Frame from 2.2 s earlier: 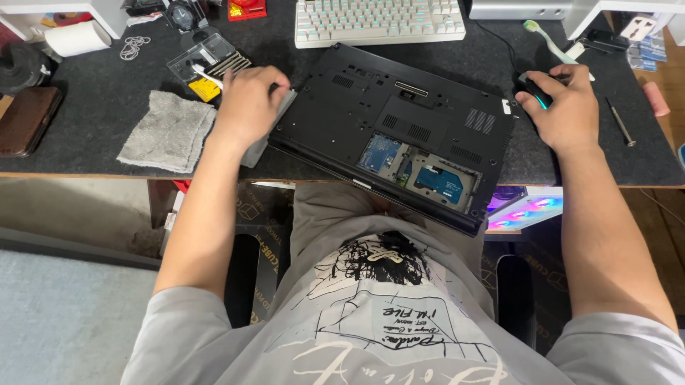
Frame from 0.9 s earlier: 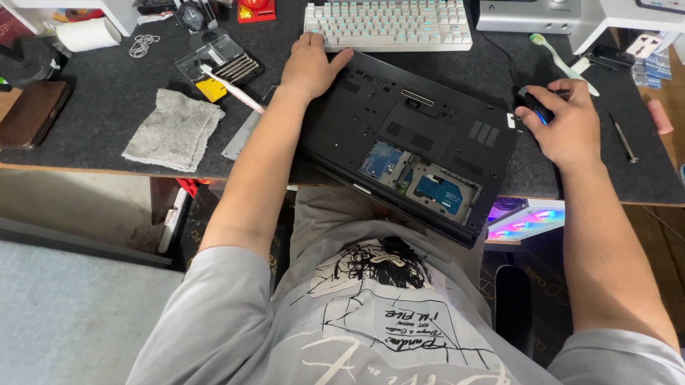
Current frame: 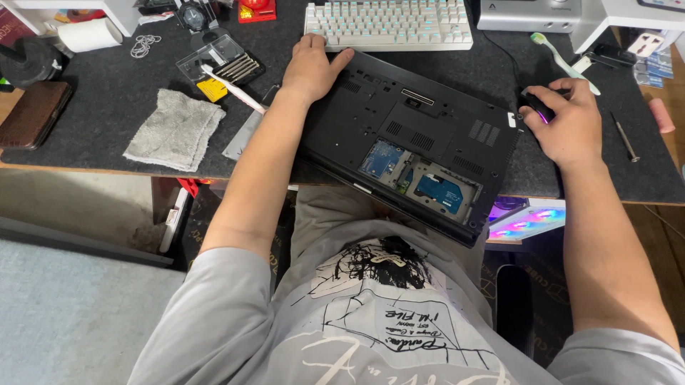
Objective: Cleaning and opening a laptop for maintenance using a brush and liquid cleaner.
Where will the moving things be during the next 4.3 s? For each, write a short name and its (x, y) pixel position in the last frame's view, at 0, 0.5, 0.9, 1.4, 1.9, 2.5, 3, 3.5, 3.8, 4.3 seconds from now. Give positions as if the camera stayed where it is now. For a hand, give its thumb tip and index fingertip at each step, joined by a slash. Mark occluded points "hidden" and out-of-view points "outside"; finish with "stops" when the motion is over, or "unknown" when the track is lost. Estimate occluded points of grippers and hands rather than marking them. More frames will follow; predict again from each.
black wired mouse with RGB lighting: (537, 106) (538, 105) (540, 104) (540, 104) (540, 104) (552, 98) stops
left hand: (348, 52)/(321, 41) (349, 52)/(323, 41) (349, 53)/(325, 43) (350, 53)/(326, 44) (350, 53)/(325, 44) (349, 42)/(320, 22) (348, 33)/(321, 8) (347, 36)/(323, 6) (345, 38)/(321, 15) (349, 28)/(322, 13)
right hand: (528, 112)/(531, 92) (527, 112)/(533, 91) (531, 110)/(537, 91) (530, 110)/(535, 93) (530, 110)/(535, 92) (541, 104)/(560, 77) stops

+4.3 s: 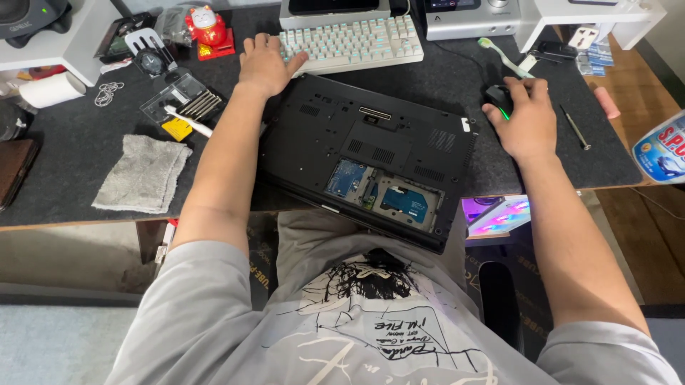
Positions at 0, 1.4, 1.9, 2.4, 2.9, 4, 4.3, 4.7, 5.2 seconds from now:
black wired mouse with RGB lighting: (500, 101) (496, 106) (496, 105) (495, 105) (497, 104) (488, 108) stops
left hand: (303, 56)/(276, 44) (303, 53)/(279, 40) (312, 67)/(288, 41) (306, 62)/(281, 55) (299, 53)/(276, 45) (362, 262)/(368, 258) (354, 246)/(356, 250) stops
right hand: (488, 109)/(507, 81) (486, 115)/(498, 88) (488, 114)/(501, 86) (487, 114)/(500, 87) (489, 113)/(502, 86) (478, 117)/(483, 95) stops

